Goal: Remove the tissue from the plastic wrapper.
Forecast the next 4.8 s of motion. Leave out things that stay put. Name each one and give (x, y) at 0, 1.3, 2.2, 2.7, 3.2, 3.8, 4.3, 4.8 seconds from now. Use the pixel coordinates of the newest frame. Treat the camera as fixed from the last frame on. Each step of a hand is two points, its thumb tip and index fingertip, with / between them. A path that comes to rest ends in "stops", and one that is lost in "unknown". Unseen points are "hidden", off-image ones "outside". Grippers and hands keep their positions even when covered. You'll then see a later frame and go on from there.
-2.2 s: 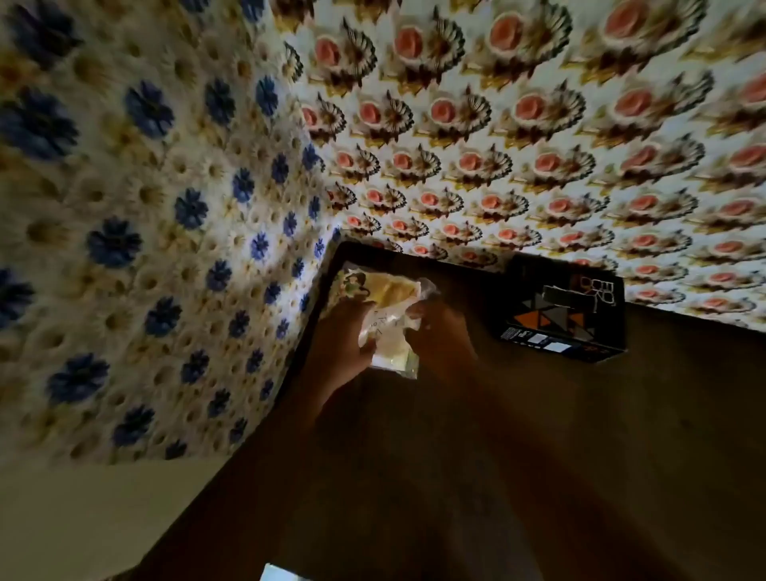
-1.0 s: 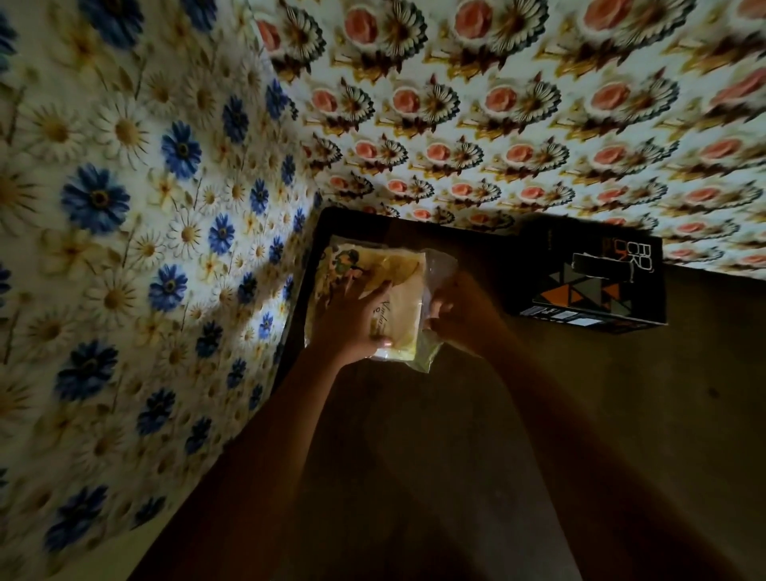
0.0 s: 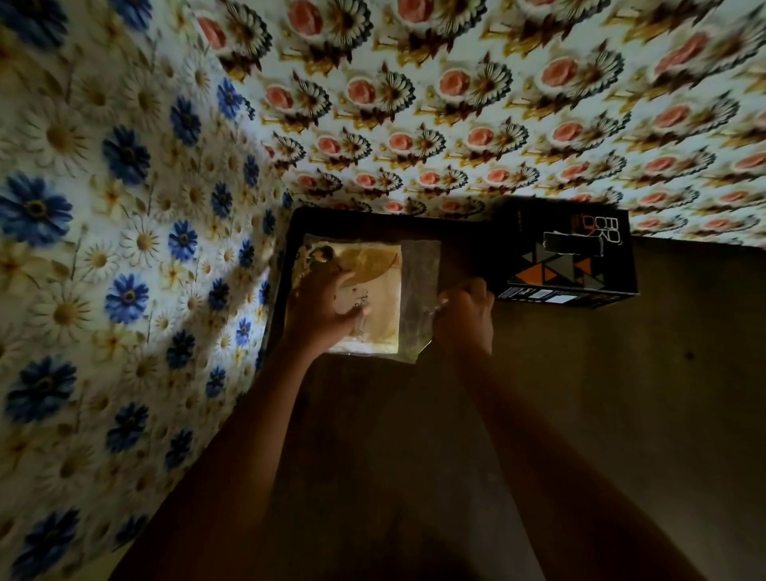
clear plastic wrapper with yellow print: (365, 296) (383, 386) (379, 382) (378, 391) (365, 393) (330, 363) (354, 374) (349, 379)
stack of white tissues with orange border: (357, 298) (375, 391) (368, 389) (367, 395) (375, 403) (419, 398) (513, 434) (539, 473)
left hand: (370, 308)/(352, 271) (361, 401)/(336, 368) (356, 399)/(332, 364) (320, 353)/(326, 369) (290, 353)/(298, 361) (340, 400)/(329, 369) (366, 389)/(346, 365) (439, 434)/(428, 394)
right hand: (446, 315)/(443, 307) (394, 399)/(406, 376) (374, 400)/(396, 368) (371, 408)/(391, 383) (390, 415)/(397, 380) (430, 412)/(435, 376) (524, 450)/(524, 418) (554, 488)/(547, 455)

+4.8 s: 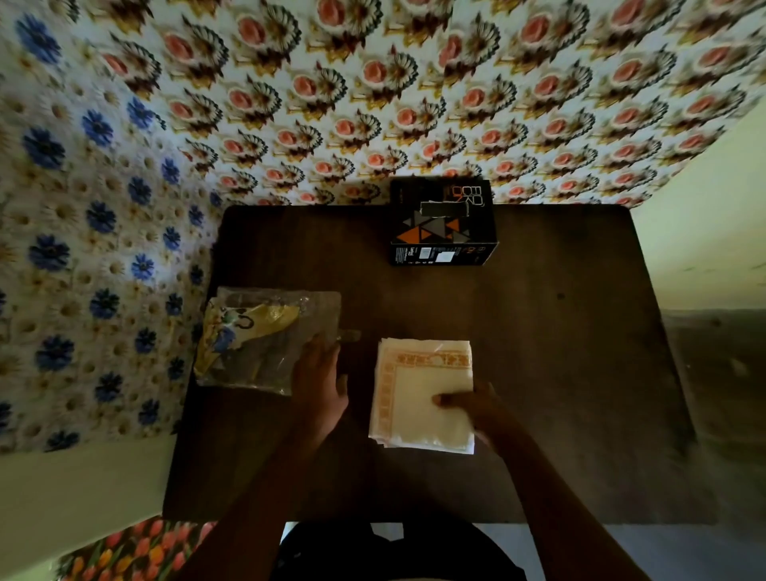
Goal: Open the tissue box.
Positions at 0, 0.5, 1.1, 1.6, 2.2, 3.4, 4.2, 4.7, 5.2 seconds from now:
black cardboard tissue box: (443, 222) (443, 222) (443, 222) (443, 222) (445, 241) (451, 236) (473, 231) (475, 221) (480, 217)
left hand: (346, 376)/(337, 345) (392, 419)/(367, 398) (388, 397)/(374, 382) (428, 253)/(413, 241) (430, 241)/(398, 244) (407, 245)/(387, 226) (467, 232)/(433, 207) (410, 213)/(404, 173) (459, 250)/(431, 192)
right hand: (436, 405)/(436, 383) (443, 386)/(462, 383) (455, 378)/(470, 370) (495, 258)/(496, 267) (500, 247)/(494, 246) (532, 250)/(562, 205) (503, 269)/(518, 272) (482, 259)/(478, 205) (495, 233)/(531, 183)

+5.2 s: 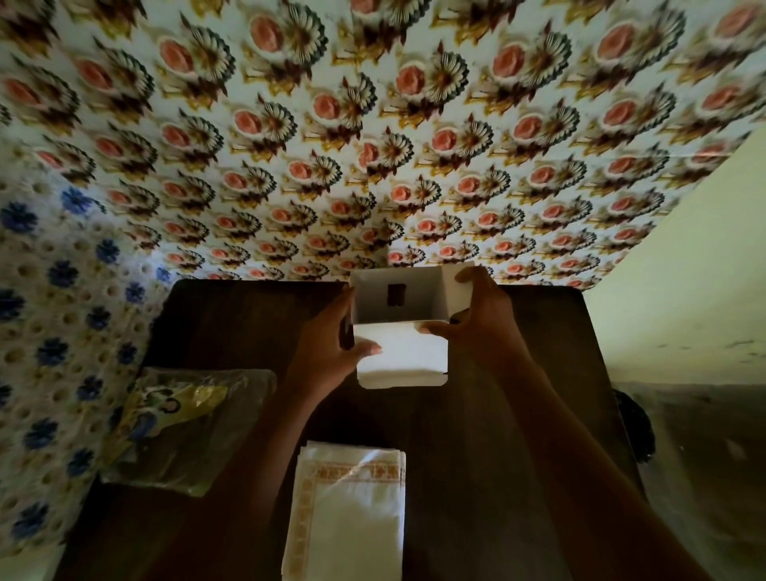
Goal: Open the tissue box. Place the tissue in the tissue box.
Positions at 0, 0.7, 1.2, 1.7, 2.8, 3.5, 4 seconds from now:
stack of white tissues with orange border: (347, 513) (347, 513) (347, 513) (347, 513) (338, 523) (318, 486) (324, 478)
black cardboard tissue box: (400, 311) (394, 326) (386, 350) (387, 363) stops
left hand: (382, 343)/(355, 283) (362, 346)/(342, 295) (357, 365)/(330, 320) (317, 443)/(295, 418) (318, 519)/(320, 511) (286, 491)/(309, 457) (299, 441)/(311, 403)
right hand: (420, 326)/(458, 274) (408, 353)/(430, 312) (408, 380)/(432, 338) (432, 428)/(463, 401) (399, 513)/(393, 511) (318, 575)/(403, 512) (340, 556)/(366, 453)

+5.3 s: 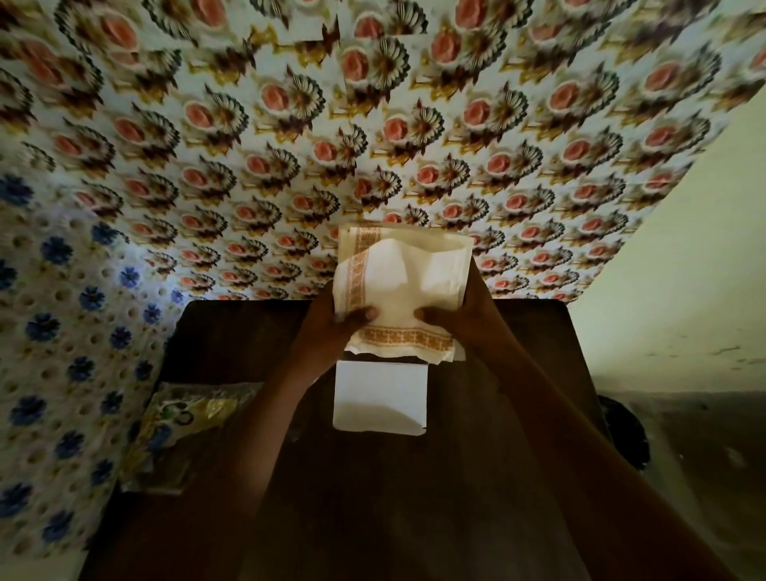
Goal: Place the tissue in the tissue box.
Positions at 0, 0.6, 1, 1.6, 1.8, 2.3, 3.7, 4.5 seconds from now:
stack of white tissues with orange border: (401, 291) (385, 297) (387, 306) (387, 321) (386, 323) (392, 337) (392, 337) hidden
black cardboard tissue box: (382, 377) (382, 377) (382, 377) (382, 377) (382, 377) (382, 377) (395, 362) (398, 350)
left hand: (373, 318)/(366, 285) (379, 344)/(357, 308) (373, 357)/(359, 319) (368, 351)/(357, 320) (377, 354)/(357, 303) (363, 361)/(371, 321) (370, 358)/(371, 345) (368, 351)/(356, 313)
right hand: (418, 311)/(443, 258) (398, 336)/(426, 275) (399, 339)/(415, 295) (405, 342)/(418, 302) (405, 350)/(414, 310) (408, 354)/(398, 321) (424, 361)/(422, 339) (440, 347)/(448, 298)

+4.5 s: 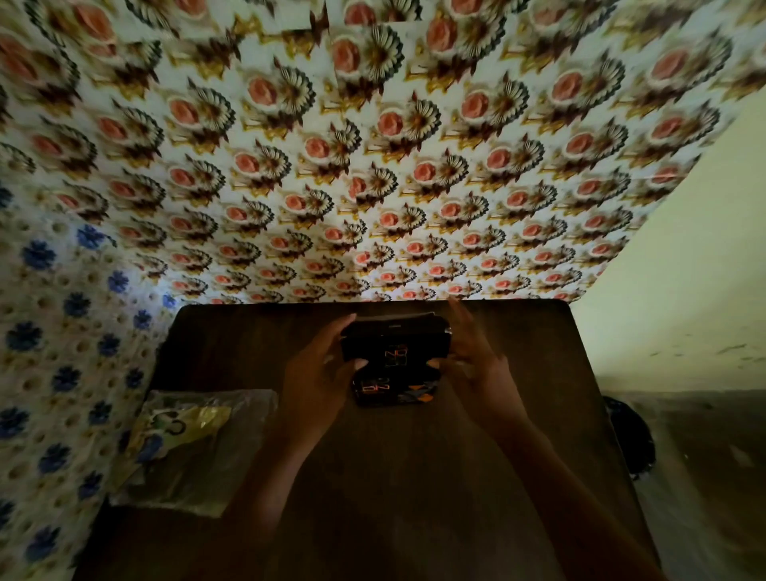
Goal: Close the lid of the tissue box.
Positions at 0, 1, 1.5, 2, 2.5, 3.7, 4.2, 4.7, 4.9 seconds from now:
stack of white tissues with orange border: hidden hidden hidden (407, 350) (406, 346) (393, 320) (393, 313) stops
black cardboard tissue box: (395, 357) (390, 352) (399, 349) (406, 360) (407, 354) (392, 326) stops
left hand: (365, 357)/(352, 317) (373, 340)/(352, 310) (380, 348)/(367, 318) (387, 404)/(389, 381) (383, 360)/(357, 325) (365, 323)/(357, 320) (365, 314)/(355, 311) (338, 374)/(334, 361) (300, 406)/(300, 389)
right hand: (440, 352)/(448, 301) (423, 350)/(427, 307) (439, 348)/(435, 351) (434, 371)/(450, 363) (445, 370)/(459, 366) (427, 331)/(437, 324) (426, 322)/(429, 323) (422, 379)/(425, 363) (369, 401)/(365, 389)

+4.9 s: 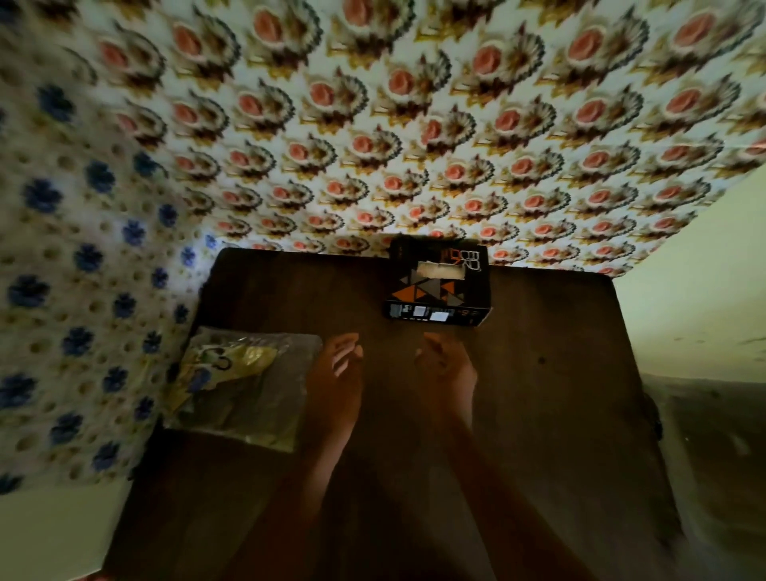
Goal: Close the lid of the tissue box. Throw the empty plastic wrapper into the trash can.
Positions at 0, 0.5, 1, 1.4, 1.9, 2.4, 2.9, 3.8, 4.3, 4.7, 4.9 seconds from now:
clear plastic wrapper with yellow print: (244, 386) (251, 384) (281, 385) (282, 394) (293, 393) (291, 407) (294, 405) (297, 410) (294, 420) (329, 436) (385, 454)
left hand: (355, 351)/(355, 336) (208, 404)/(195, 395) (225, 399)/(216, 373) (275, 424)/(252, 368) (271, 403)/(262, 389) (275, 427)/(266, 397) (278, 423)/(277, 392) (275, 417)/(275, 400) (276, 426)/(278, 406) (302, 444)/(299, 417) (359, 463)/(357, 433)
right hand: (422, 353)/(420, 341) (299, 397)/(306, 377) (308, 382)/(315, 374) (284, 396)/(284, 392) (291, 416)/(312, 385) (301, 410)/(300, 410) (300, 409)/(298, 407) (287, 430)/(298, 409) (298, 427)/(305, 407) (327, 457)/(336, 437) (392, 486)/(391, 477)

